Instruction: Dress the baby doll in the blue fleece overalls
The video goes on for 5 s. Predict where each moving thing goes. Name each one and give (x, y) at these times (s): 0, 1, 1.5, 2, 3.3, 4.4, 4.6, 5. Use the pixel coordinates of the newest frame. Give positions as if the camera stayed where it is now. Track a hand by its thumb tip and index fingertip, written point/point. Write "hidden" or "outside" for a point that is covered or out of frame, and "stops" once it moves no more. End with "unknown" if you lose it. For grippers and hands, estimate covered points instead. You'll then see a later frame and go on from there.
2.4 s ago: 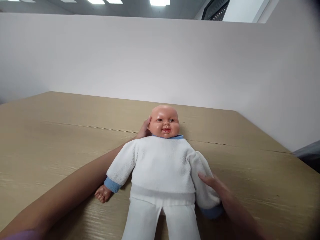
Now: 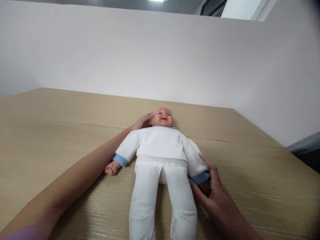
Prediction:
blue fleece overalls: hidden hidden outside outside hidden (178, 205) (172, 207) (184, 217)

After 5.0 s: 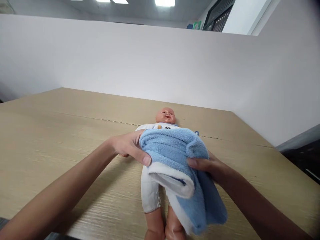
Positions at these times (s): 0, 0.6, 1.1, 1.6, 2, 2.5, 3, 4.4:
blue fleece overalls: (179, 163) (180, 224) (168, 181) (160, 190) (155, 192) (158, 193) (158, 192) (171, 185)
left hand: (150, 167)/(155, 160) outside/(166, 224) (161, 173)/(162, 175) (149, 185)/(149, 179) (145, 193)/(147, 191) (146, 195)/(143, 176) (143, 197)/(140, 171) (171, 175)/(174, 163)
right hand: (187, 161)/(169, 144) outside/(161, 199) (173, 179)/(171, 173) (167, 198)/(163, 193) (160, 197)/(155, 184) (163, 201)/(160, 177) (162, 207)/(155, 185) (185, 181)/(173, 169)

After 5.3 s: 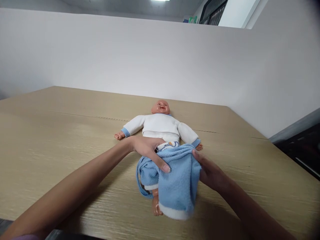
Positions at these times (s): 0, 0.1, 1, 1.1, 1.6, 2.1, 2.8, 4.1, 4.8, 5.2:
blue fleece overalls: (170, 173) (169, 174) (171, 167) (169, 166) (169, 168) (170, 186) (173, 193) (164, 175) (161, 168) (161, 162)
left hand: (167, 175)/(170, 168) (173, 168)/(174, 164) (166, 169)/(171, 165) (155, 178)/(171, 166) (172, 169)/(176, 164) (177, 181)/(180, 168) (171, 192)/(176, 168) (150, 175)/(154, 162) (144, 159)/(144, 158) (145, 145)/(148, 144)
right hand: (190, 149)/(176, 154) (188, 162)/(174, 165) (196, 156)/(175, 154) (190, 151)/(172, 150) (181, 165)/(175, 152) (176, 198)/(176, 182) (191, 204)/(190, 193) (192, 174)/(186, 167) (180, 153)/(176, 150) (179, 150)/(176, 146)

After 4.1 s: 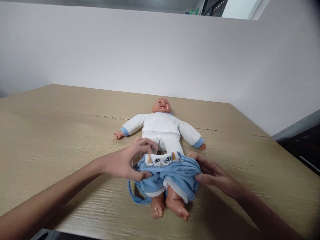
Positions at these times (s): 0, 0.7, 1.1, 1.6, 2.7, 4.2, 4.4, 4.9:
blue fleece overalls: (165, 176) (162, 168) (162, 162) (162, 154) (160, 150) stops
left hand: (150, 176)/(155, 162) (144, 160)/(144, 158) (145, 144)/(148, 143) (145, 137)/(145, 140) (149, 128)/(146, 131) (146, 132)/(144, 136) (146, 127)/(147, 128) (144, 126)/(145, 130)
right hand: (194, 174)/(187, 167) (182, 153)/(177, 149) (181, 150)/(177, 146) (181, 141)/(181, 141) unknown

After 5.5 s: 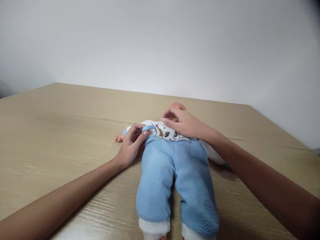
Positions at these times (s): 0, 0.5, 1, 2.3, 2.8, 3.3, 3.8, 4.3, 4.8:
left hand: (148, 131)/(147, 131) (147, 136)/(148, 136) (144, 145)/(147, 141) (152, 127)/(153, 127) (157, 126)/(156, 125) unknown
right hand: (163, 120)/(163, 120) (144, 129)/(142, 126) (158, 123)/(149, 117) (164, 125)/(167, 124) (168, 125)/(171, 123) (169, 123)/(171, 121) (189, 134)/(192, 128) (221, 164)/(224, 149) (205, 133)/(212, 127)

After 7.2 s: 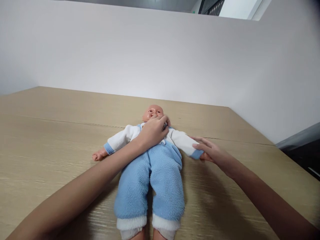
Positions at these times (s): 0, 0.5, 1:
left hand: (166, 127)/(169, 127) (178, 131)/(175, 130) (182, 144)/(176, 144)
right hand: (190, 145)/(188, 141) (194, 154)/(192, 143) (182, 144)/(181, 150)

